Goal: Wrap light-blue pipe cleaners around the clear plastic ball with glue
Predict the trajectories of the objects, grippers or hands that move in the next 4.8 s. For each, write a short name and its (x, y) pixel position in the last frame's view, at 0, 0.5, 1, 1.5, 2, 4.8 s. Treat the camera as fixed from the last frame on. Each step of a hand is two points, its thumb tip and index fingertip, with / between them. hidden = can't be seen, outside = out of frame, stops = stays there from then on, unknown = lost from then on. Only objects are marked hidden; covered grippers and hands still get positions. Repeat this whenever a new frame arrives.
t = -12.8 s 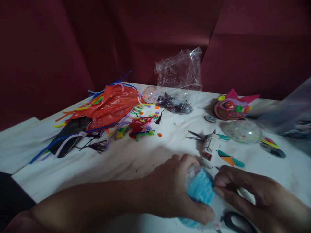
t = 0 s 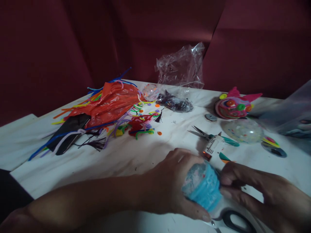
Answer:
clear plastic ball wrapped with light-blue pipe cleaners: (202, 189) (197, 184) (193, 175) (195, 183) (198, 188) (185, 194)
left hand: (207, 224)/(209, 165) (211, 214)/(206, 168) (200, 199)/(197, 156) (206, 191)/(193, 157) (208, 205)/(199, 163) (203, 202)/(202, 178)
right hand: (222, 182)/(225, 189) (217, 184)/(218, 190) (213, 171)/(206, 163) (213, 172)/(198, 154) (213, 178)/(202, 164) unknown

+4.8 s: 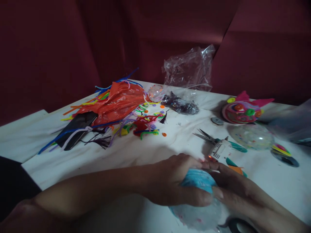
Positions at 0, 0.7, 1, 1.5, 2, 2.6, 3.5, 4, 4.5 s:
clear plastic ball wrapped with light-blue pipe cleaners: (197, 197) (199, 197) (198, 196) (200, 197) (199, 196) (200, 194) (200, 193) (202, 183) (202, 182)
left hand: (217, 206)/(214, 182) (207, 193)/(208, 172) (206, 191)/(207, 172) (210, 191)/(208, 172) (214, 228)/(214, 177) outside/(217, 175) (208, 199)/(205, 158) outside/(207, 160) (220, 228)/(207, 165)

